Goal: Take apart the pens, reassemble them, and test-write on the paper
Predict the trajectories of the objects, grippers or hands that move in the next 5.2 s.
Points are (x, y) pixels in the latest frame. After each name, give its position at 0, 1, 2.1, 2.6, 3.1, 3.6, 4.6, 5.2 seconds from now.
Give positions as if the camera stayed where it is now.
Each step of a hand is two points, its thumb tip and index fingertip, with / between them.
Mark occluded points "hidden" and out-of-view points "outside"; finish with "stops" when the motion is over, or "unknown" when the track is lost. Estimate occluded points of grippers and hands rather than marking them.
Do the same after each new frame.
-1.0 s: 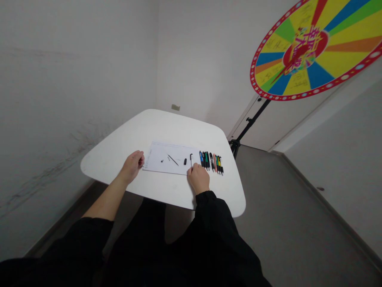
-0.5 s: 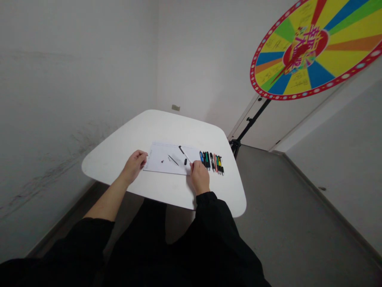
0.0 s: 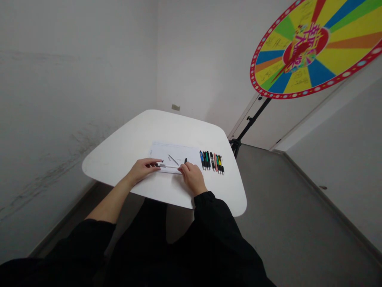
black rubber pen grip: (186, 160) (186, 160) (191, 163) (183, 163) (182, 164) (181, 165) (174, 164) (174, 166)
right hand: (179, 169)/(181, 170) (185, 167)/(183, 164) (191, 165)/(189, 160) (185, 166)/(182, 163) (184, 166)/(180, 163) (183, 167)/(179, 162) (187, 161)/(184, 158) (181, 161)/(178, 162)

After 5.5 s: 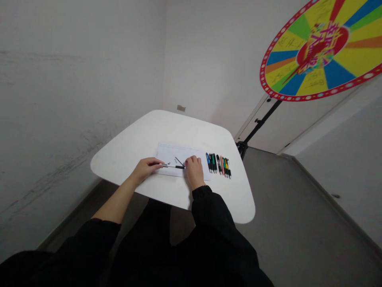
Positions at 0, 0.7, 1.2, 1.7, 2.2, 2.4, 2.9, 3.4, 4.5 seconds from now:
clear pen barrel with black clicker: (171, 167) (170, 160) (170, 160) (169, 159) (168, 158) stops
black rubber pen grip: (180, 167) (178, 159) (178, 160) (176, 157) (176, 156) (176, 156) (175, 154) stops
thin ink refill: (180, 162) (180, 162) (180, 162) (180, 162) (180, 162) (180, 162) (181, 162) (182, 163) (189, 157)
left hand: (163, 166)/(164, 164) (161, 162)/(162, 159) (162, 162)/(162, 160) (160, 161)/(161, 159) (160, 160)/(161, 158) (160, 160)/(160, 158) stops
right hand: (187, 163)/(184, 163) (190, 161)/(187, 160) (190, 161)/(187, 160) (186, 162)/(187, 154) (182, 166)/(180, 155) (185, 164)/(183, 155) (186, 166)/(185, 168) (189, 166)/(187, 168) (197, 161)/(194, 160)

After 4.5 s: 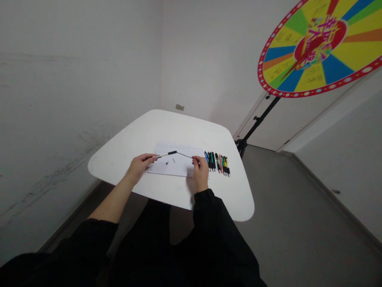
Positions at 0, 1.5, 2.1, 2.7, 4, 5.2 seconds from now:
black rubber pen grip: (173, 152) (176, 160) (176, 159) (176, 162) (173, 155) (174, 155)
thin ink refill: (187, 156) (184, 159) (182, 159) (178, 162) hidden hidden
right hand: (195, 160)/(192, 158) (193, 160)/(189, 160) (186, 161)/(186, 159) (184, 162)/(183, 164) (176, 163)/(171, 163) (178, 164)/(175, 165)

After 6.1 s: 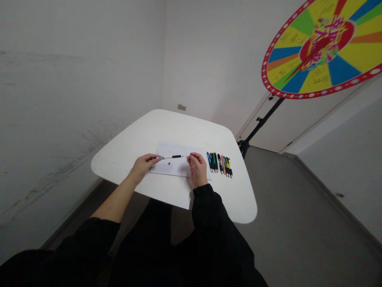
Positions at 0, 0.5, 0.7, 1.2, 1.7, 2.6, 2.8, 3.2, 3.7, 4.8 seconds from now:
small cone pen tip: (169, 163) (169, 163) (169, 163) (169, 163) (169, 163) (170, 165) (171, 166) (176, 166) (179, 163) (185, 157)
right hand: (191, 156)/(192, 155) (188, 156)/(189, 155) (187, 157)/(188, 155) (183, 158)/(184, 155) (184, 157)/(182, 155) (172, 168)/(168, 167) (173, 167)/(169, 168) (177, 167)/(175, 168) (179, 165)/(178, 165) (186, 158)/(185, 156)

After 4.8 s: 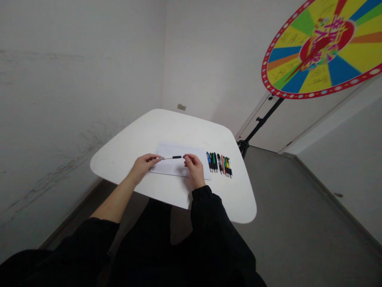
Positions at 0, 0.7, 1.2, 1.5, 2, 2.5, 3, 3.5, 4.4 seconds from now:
right hand: (186, 158)/(185, 156) (184, 158)/(184, 158) (184, 160)/(184, 165) (186, 158)/(185, 168) (185, 158)/(185, 161) (183, 160)/(182, 160) (189, 157)/(183, 170) (183, 161)/(182, 159) (184, 159)/(184, 156)

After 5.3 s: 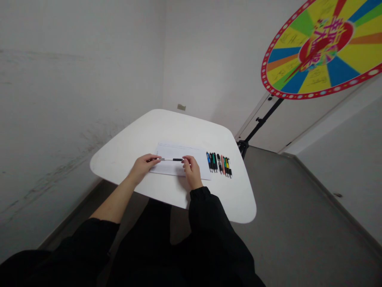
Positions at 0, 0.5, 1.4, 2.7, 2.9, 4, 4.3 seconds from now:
clear pen barrel with black clicker: (169, 159) (170, 160) (197, 159) (198, 158) (203, 162) (196, 142) (196, 143)
black rubber pen grip: (177, 159) (177, 160) (188, 163) (189, 162) (195, 158) (190, 146) (190, 147)
small cone pen tip: (183, 159) (183, 161) (183, 166) (183, 164) (190, 155) (187, 148) (187, 148)
left hand: (161, 160)/(161, 158) (162, 161)/(162, 159) (160, 160)/(161, 154) (161, 161)/(162, 158) (160, 160)/(162, 159) (163, 168)/(169, 162) (166, 168)/(168, 161)
right hand: (185, 160)/(182, 160) (177, 163)/(177, 159) (195, 157)/(210, 150) (197, 156)/(210, 150) (199, 155)/(202, 158) (189, 144)/(189, 149) (188, 144)/(189, 149)

